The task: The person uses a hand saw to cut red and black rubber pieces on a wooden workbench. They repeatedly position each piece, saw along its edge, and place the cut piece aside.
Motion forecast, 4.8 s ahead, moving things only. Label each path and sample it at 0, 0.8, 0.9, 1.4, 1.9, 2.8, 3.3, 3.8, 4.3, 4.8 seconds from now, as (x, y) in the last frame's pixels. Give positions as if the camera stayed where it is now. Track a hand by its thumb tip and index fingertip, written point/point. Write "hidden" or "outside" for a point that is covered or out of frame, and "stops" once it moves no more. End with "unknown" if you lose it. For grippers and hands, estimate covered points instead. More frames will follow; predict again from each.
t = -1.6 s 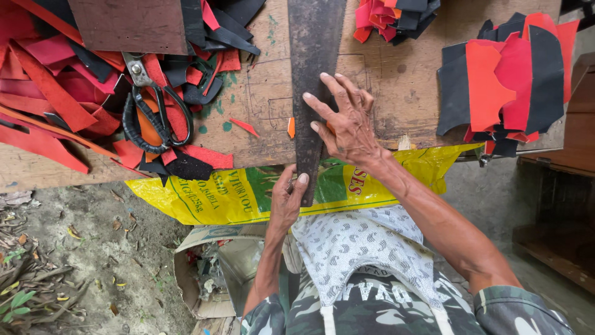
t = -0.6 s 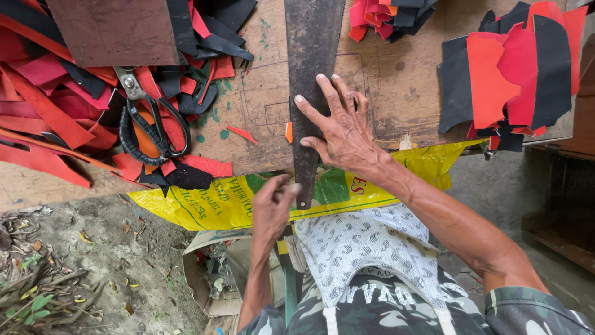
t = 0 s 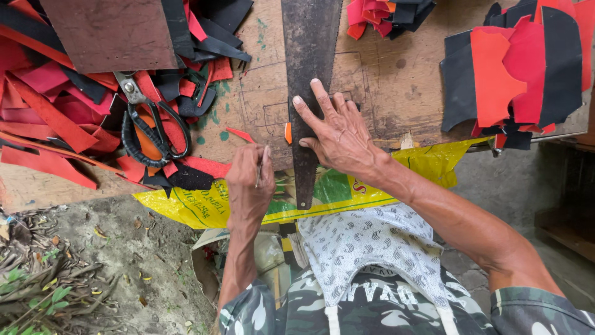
hand saw blade: (309, 82) (307, 82) (307, 82) (308, 83) (307, 82) (306, 84) (306, 81) (281, 69) (248, 66) (254, 60)
orange and black rubber piece: (319, 125) (319, 125) (319, 125) (319, 125) (319, 125) (319, 125) (319, 125) (318, 112) (331, 111) (328, 113)
small thin metal knife: (258, 170) (271, 137) (272, 137) (287, 164) (290, 186) (276, 135) (283, 186) (229, 196) (220, 195) (288, 101)
left hand: (266, 153)/(262, 153) (280, 107)/(281, 116) (281, 107)/(281, 118) (290, 134)/(288, 137) (292, 162)/(290, 163) (283, 109)/(281, 112) (282, 168)/(280, 158) (254, 195)/(256, 183) (232, 182)/(222, 185) (298, 105)/(287, 98)
right hand: (306, 146)/(297, 103) (307, 144)/(298, 102) (308, 143)/(297, 101) (306, 144)/(298, 99) (306, 147)/(297, 102) (306, 144)/(297, 101) (302, 146)/(297, 104) (330, 142)/(338, 97) (354, 142)/(358, 118) (336, 147)/(329, 120)

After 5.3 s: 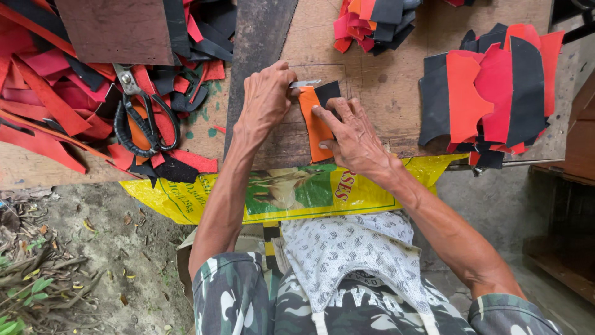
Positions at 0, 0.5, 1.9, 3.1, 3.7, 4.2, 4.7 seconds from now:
hand saw blade: (254, 61) (254, 61) (254, 60) (296, 82) (305, 84) (301, 85) (268, 95)
orange and black rubber piece: (323, 121) (322, 121) (308, 109) (304, 110) (302, 113) (302, 113) (296, 112)
small thin metal knife: (299, 85) (295, 80) (230, 168) (267, 199) (286, 191) (271, 200) (242, 208)
left hand: (297, 89)/(286, 88) (297, 89)/(291, 83) (245, 172)/(221, 168) (290, 196)/(293, 195) (301, 183)/(304, 184) (291, 188)/(294, 185) (262, 203)/(267, 195)
right hand: (325, 144)/(316, 108) (326, 144)/(316, 109) (331, 144)/(328, 121) (315, 145)/(313, 111) (328, 125)/(333, 119) (324, 126)/(327, 76) (324, 142)/(308, 113)

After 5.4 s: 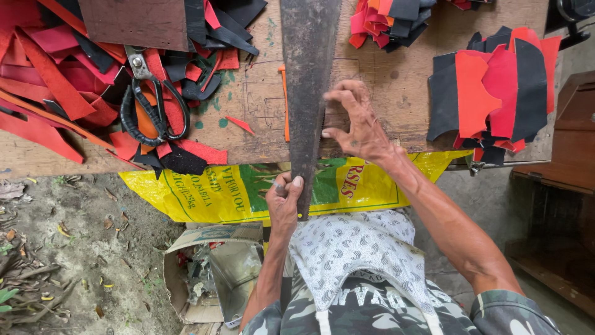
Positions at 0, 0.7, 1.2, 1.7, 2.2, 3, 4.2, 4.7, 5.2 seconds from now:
small thin metal knife: (282, 189) (285, 179) (281, 176) (276, 163) (269, 147) (279, 112) (291, 147) (299, 185) (276, 113)
left hand: (299, 180)/(301, 180) (298, 167)/(302, 174) (297, 164)/(301, 174) (285, 170)/(285, 168) (280, 136)/(277, 130) (287, 85)/(287, 85) (293, 127)/(294, 117) (300, 167)/(297, 157) (285, 86)/(286, 95)
right hand: (327, 136)/(327, 98) (308, 123)/(304, 86) (307, 121)/(300, 85) (305, 128)/(301, 80) (308, 134)/(303, 82) (312, 133)/(302, 79) (310, 133)/(302, 82) stops

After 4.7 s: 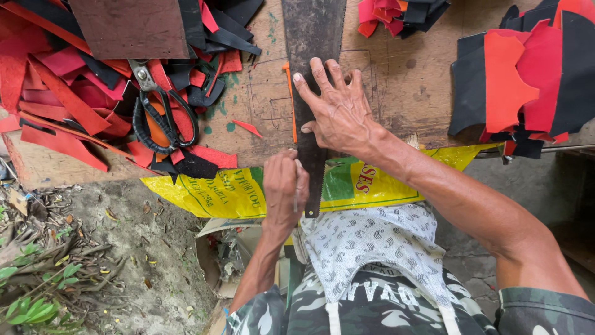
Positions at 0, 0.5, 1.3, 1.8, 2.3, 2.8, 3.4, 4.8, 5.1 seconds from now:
hand saw blade: (313, 85) (313, 80) (314, 84) (309, 83) (289, 75) (234, 88) (239, 90) (286, 88) (294, 84)
orange and black rubber piece: (311, 103) (311, 103) (311, 103) (311, 103) (311, 103) (311, 103) (322, 74) (310, 106) (310, 105)
small thin metal knife: (297, 186) (273, 112) (289, 142) (289, 184) (243, 185) (209, 194) (214, 193) (255, 185) (269, 182)
left hand: (299, 168)/(295, 158) (281, 84)/(283, 93) (295, 121)/(291, 115) (281, 169)/(280, 156) (273, 182)/(273, 179) (226, 187)/(228, 187) (236, 186)/(239, 183) (280, 186)/(282, 185) (293, 183)/(297, 179)
right hand: (309, 130)/(298, 77) (309, 132)/(299, 76) (314, 131)/(298, 76) (303, 130)/(296, 79) (327, 97)/(329, 70) (326, 58)/(315, 43) (352, 90)/(359, 68) (339, 123)/(334, 114) (332, 138)/(327, 117)

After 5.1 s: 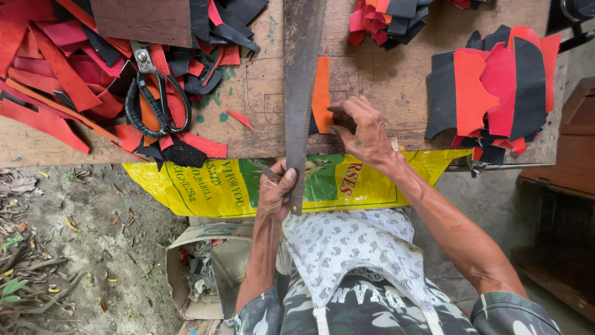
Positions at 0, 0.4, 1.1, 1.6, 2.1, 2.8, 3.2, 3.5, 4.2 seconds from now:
hand saw blade: (299, 79) (309, 77) (316, 79) stops
small thin metal knife: (270, 172) (279, 173) (298, 174) stops
left hand: (293, 174)/(296, 171) (300, 173)/(301, 176) (314, 167)/(315, 162) stops
right hand: (334, 130)/(331, 108) (336, 128)/(336, 99) (342, 129)/(318, 92) (340, 131)/(319, 92) (340, 131)/(319, 92) (341, 131)/(319, 93) (342, 130)/(320, 94) (343, 129)/(321, 94) (322, 121)/(322, 95)

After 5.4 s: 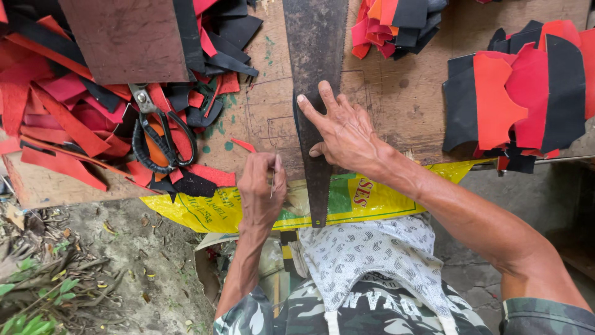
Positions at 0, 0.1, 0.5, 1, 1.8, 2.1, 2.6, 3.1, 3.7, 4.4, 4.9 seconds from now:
hand saw blade: (316, 93) (316, 93) (316, 92) (316, 94) (316, 94) (314, 92) (314, 94) (313, 101) (291, 77) (253, 36) (247, 24)
orange and black rubber piece: hidden hidden hidden hidden hidden hidden hidden hidden (310, 125) (407, 99) (535, 92)
small thin metal knife: (273, 180) (271, 185) (279, 134) (286, 128) (281, 182) (277, 132) (280, 127) (298, 198) (258, 191) (237, 168) (235, 158)
left hand: (277, 162)/(275, 158) (278, 161)/(274, 162) (287, 103)/(290, 111) (293, 99)/(291, 105) (290, 153)/(289, 151) (286, 104)/(286, 113) (289, 98)/(287, 105) (299, 175)/(295, 177) (280, 197)/(282, 192) (252, 163)/(253, 164) (250, 152)/(250, 154)
right hand: (317, 154)/(302, 100) (317, 154)/(302, 100) (319, 151)/(303, 97) (320, 149)/(302, 96) (315, 154)/(302, 97) (315, 153)/(300, 99) (315, 152)/(299, 98) (312, 157)/(299, 104) (319, 121)/(321, 96) (423, 77)/(437, 44) (548, 63)/(593, 20)

